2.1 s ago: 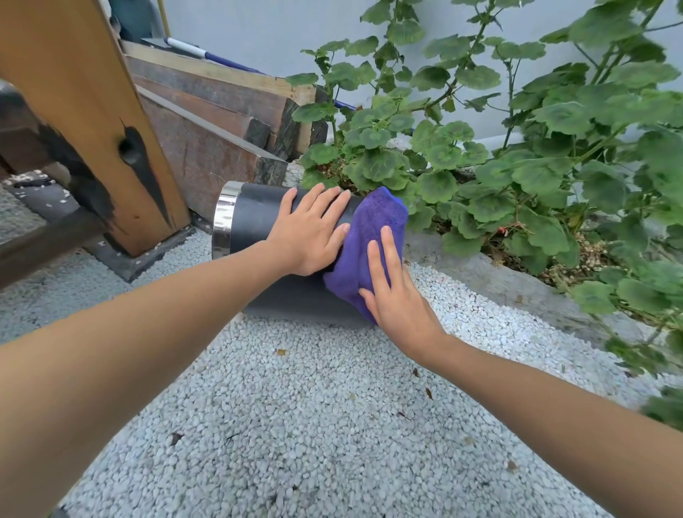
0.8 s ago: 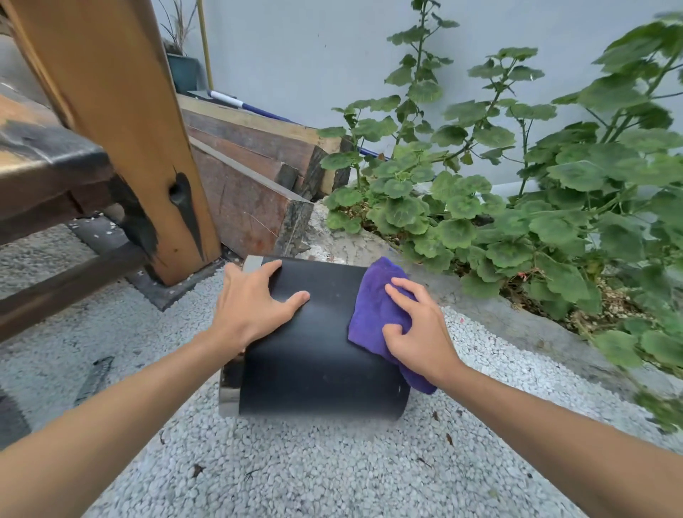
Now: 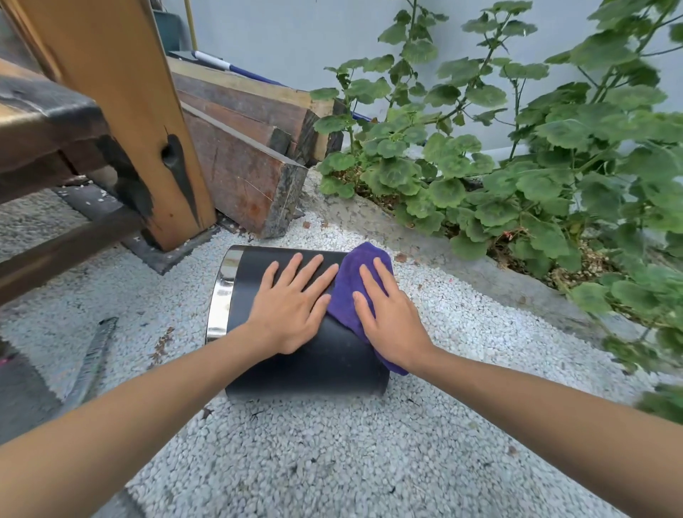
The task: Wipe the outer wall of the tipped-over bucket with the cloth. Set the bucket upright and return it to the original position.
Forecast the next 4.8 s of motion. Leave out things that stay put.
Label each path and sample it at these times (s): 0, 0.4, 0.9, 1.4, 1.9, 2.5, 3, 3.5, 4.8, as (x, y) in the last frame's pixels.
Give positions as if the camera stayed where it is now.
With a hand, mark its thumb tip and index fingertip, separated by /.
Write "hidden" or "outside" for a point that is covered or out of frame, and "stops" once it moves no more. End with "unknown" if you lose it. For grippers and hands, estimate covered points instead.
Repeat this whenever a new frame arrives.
black bucket with silver rim: (301, 323) (302, 323) (304, 323) (303, 326) (303, 325) (346, 299) (323, 263) (318, 267) (301, 224)
purple cloth: (361, 294) (362, 307) (373, 349) (405, 378) (470, 352) (464, 302) (398, 270) (403, 285) (389, 235)
left hand: (326, 294)/(334, 262) (326, 295)/(332, 263) (328, 297)/(333, 263) (303, 292)/(304, 269) (236, 295)/(217, 314) (362, 210)/(344, 212) (335, 247)/(332, 241) (258, 238)/(258, 246) (337, 235)/(333, 214)
right hand: (356, 295)/(363, 267) (363, 328)/(367, 291) (382, 386)/(372, 346) (455, 424)/(408, 399) (485, 376)/(463, 368) (483, 308)/(458, 299) (399, 222)/(395, 245) (389, 231)/(392, 259) (385, 209)/(382, 210)

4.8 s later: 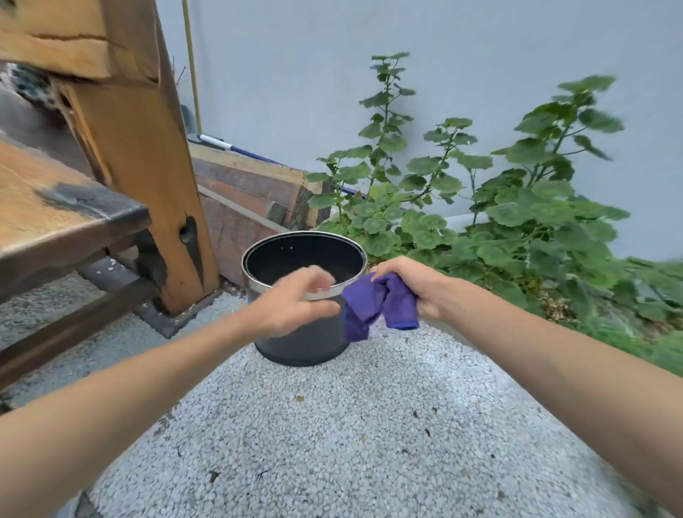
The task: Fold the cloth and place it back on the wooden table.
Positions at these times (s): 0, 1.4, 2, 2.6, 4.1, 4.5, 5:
purple cloth: (378, 303) (372, 325) (408, 285) (407, 353) (371, 305) (398, 279) (426, 222)
left hand: (337, 307)/(332, 288) (367, 289)/(363, 300) (407, 268)/(387, 290) (424, 291)/(451, 308) (389, 234)/(352, 258) (345, 211)/(356, 198) (359, 153)/(376, 151)
right hand: (373, 283)/(371, 285) (427, 298)/(450, 321) (434, 230)/(430, 243) (441, 289)/(445, 305) (441, 273)/(416, 277) (462, 249)/(436, 204) (519, 180)/(478, 200)

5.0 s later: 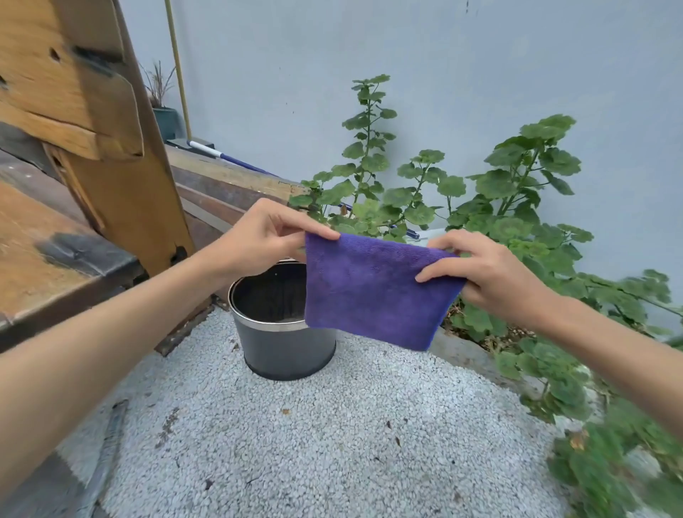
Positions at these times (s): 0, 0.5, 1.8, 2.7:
purple cloth: (379, 290) (481, 140) hidden hidden
left hand: (317, 238)/(333, 234) (393, 120)/(370, 66) unknown
right hand: (450, 268)/(420, 277) (575, 75)/(558, 85) unknown

